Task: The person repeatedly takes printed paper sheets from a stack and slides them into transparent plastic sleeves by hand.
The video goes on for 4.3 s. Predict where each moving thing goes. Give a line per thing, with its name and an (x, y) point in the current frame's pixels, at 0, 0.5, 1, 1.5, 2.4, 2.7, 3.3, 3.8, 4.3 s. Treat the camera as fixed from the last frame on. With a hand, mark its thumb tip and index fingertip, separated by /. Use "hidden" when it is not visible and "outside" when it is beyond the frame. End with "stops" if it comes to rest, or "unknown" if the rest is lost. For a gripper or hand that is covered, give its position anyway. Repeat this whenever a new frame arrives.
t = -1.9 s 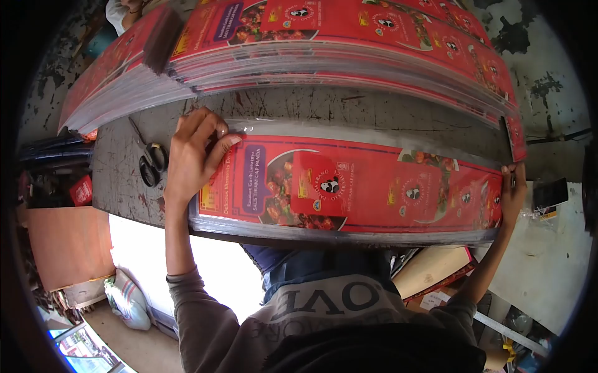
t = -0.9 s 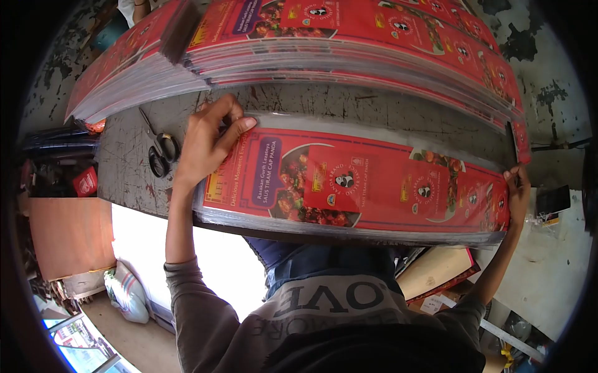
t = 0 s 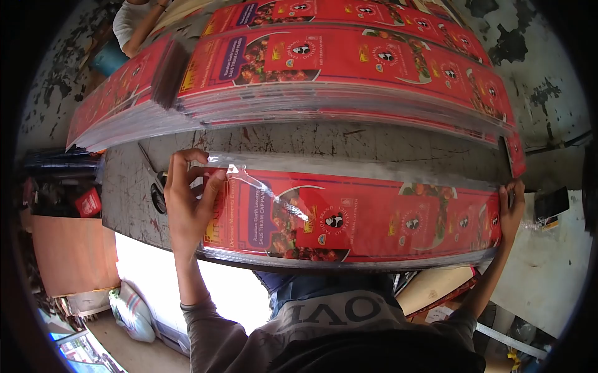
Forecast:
red printed sheet in clear sleeve: (360, 216) (359, 217) (362, 215) (359, 214) (361, 214) (363, 211) (368, 209) (373, 213) (378, 187)
left hand: (225, 172)/(209, 162) (196, 234)/(190, 187) (235, 319)/(264, 252) (322, 289)/(288, 255) (302, 264)/(309, 247) (329, 284)/(325, 254) (319, 253)/(342, 241) (342, 261)/(359, 227) (334, 260)/(340, 216)
right hand: (504, 186)/(509, 189) (503, 187)/(508, 189) (503, 188)/(506, 189) (487, 221)/(494, 214) (347, 295)/(348, 285) (341, 289)/(352, 264) (416, 265)/(444, 234) (499, 244)/(496, 214) (554, 202)/(548, 168)

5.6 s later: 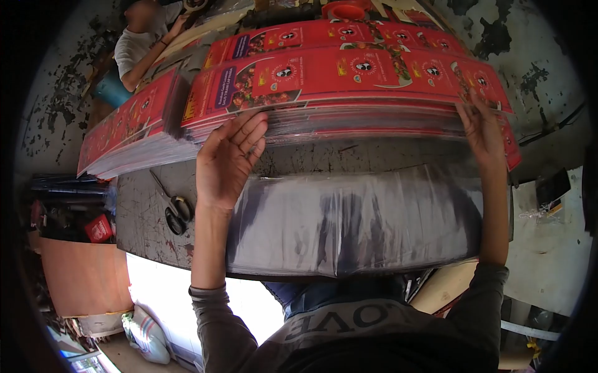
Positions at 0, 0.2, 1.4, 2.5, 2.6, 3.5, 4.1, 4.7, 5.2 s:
red printed paper sheet: (322, 33) (322, 33) (322, 33) (322, 25) (322, 17) (240, 59) (238, 127) (380, 166) (378, 169)
left hand: (225, 121)/(253, 110) (230, 125)/(256, 113) (310, 234)/(313, 190) (298, 221)/(291, 186) (297, 222)/(290, 189) (284, 219)/(293, 214) (283, 211)/(263, 200) (262, 203)/(232, 199) (233, 204)/(217, 177)
right hand: (475, 95)/(469, 87) (479, 94)/(465, 93) (475, 182)/(478, 163) (379, 28)/(379, 10) (379, 12)/outside (273, 40)/(285, 32) (244, 124)/(266, 100) (447, 162)/(463, 151) (445, 164)/(462, 149)

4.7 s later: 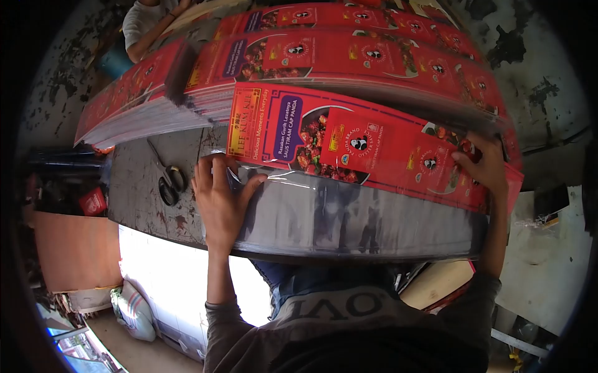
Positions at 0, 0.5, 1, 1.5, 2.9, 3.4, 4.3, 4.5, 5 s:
red printed paper sheet: (385, 149) (382, 152) (385, 151) (384, 157) (383, 164) (379, 178) (365, 183) stops
transparent plastic sleeve: (364, 214) (357, 212) (353, 210) (350, 209) (349, 208) (347, 205) (359, 205) stops
left hand: (259, 176)/(228, 169) (229, 174)/(215, 146) (227, 172)/(216, 152) (225, 172)/(213, 159) (224, 176)/(215, 159) (223, 175)/(215, 159) (214, 171)/(202, 156) (266, 194)/(249, 150) (263, 181)/(251, 143)
right hand: (452, 155)/(469, 146) (450, 156)/(468, 144) (456, 158)/(477, 149) (456, 162)/(473, 149) (451, 166)/(460, 158) (455, 165)/(462, 163) (482, 183)/(495, 159) (485, 192)/(496, 172) (486, 181)/(494, 167)

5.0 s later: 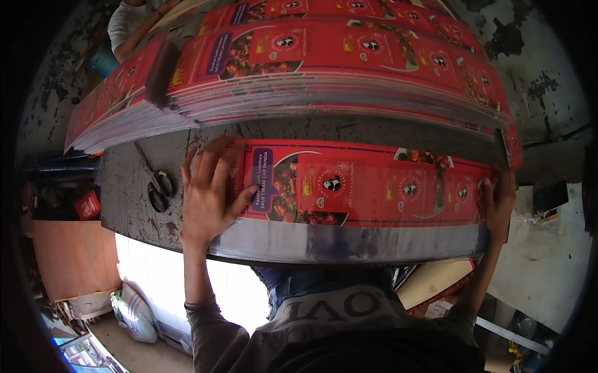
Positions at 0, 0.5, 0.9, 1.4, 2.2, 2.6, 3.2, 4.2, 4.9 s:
red printed paper sheet: (364, 185) (361, 194) (360, 202) (360, 202) (360, 215) (360, 216) (361, 217) (363, 222) (351, 191)
transparent plastic sleeve: (360, 207) (357, 206) (357, 207) (356, 206) (358, 207) (356, 207) (357, 208) (358, 212) (351, 187)
left hand: (253, 186)/(238, 146) (251, 183)/(233, 150) (248, 182)/(230, 161) (242, 178)/(229, 159) (252, 184)/(231, 170) (244, 184)/(224, 172) (243, 182)/(224, 175) (230, 183)/(214, 180) (183, 158)/(172, 154)
right hand: (488, 179)/(495, 165) (487, 178)/(496, 169) (488, 178)/(496, 172) (487, 180)/(495, 170) (484, 181)/(495, 178) (483, 184)/(496, 173) (485, 182)/(496, 182) (497, 180)/(503, 181) (522, 161)/(526, 163)

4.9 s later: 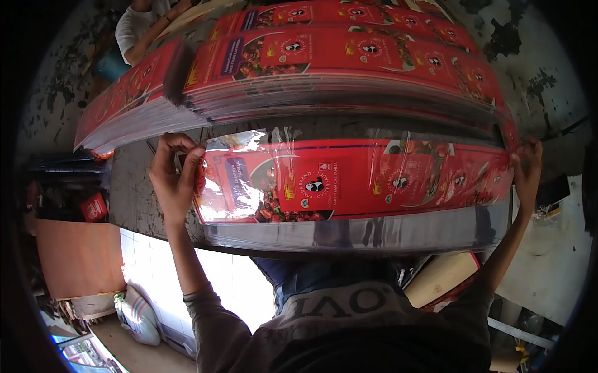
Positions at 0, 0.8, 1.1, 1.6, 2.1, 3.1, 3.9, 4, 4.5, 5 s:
red printed paper sheet: (355, 179) (358, 181) (363, 155) (350, 151) (351, 154) (351, 157) (343, 56) stops
transparent plastic sleeve: (355, 175) (358, 176) (363, 149) (350, 146) (351, 149) (351, 152) (343, 54) stops
left hand: (199, 149)/(188, 146) (179, 177)/(186, 174) (188, 138)/(191, 127) (171, 128)/(176, 116) (174, 134)/(182, 122) (176, 138)/(180, 124) (212, 37)/(206, 26) (216, 37)/(210, 27) (263, 53)/(250, 27) (266, 51)/(250, 25)
right hand: (519, 152)/(523, 154) (537, 157)/(539, 152) (531, 144)/(533, 136) (525, 151)/(522, 143) (521, 146)/(510, 135) (513, 152)/(507, 146) (505, 82)/(504, 81) (504, 82)/(503, 80) (498, 69)/(497, 72) (493, 65)/(497, 72)

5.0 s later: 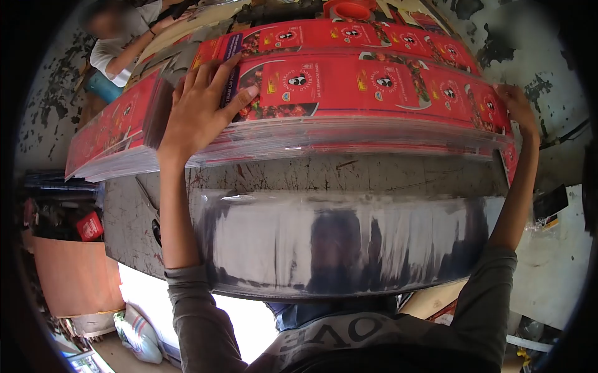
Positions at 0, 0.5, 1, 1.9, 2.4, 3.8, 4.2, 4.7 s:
red printed paper sheet: (320, 34) (320, 34) (322, 33) (331, 14) (403, 140) (360, 223) stops
left hand: (252, 90)/(234, 56) (254, 94)/(236, 57) (254, 94)/(239, 59) (255, 95)/(236, 58) (138, 137)/(124, 99) (172, 160)/(248, 179) stops
right hand: (495, 86)/(498, 91) (493, 89)/(497, 85) (398, 53)/(394, 23) (412, 25)/outside (497, 92)/(506, 93) (449, 171)/(465, 180) (454, 164)/(463, 176) (459, 164)/(468, 178)

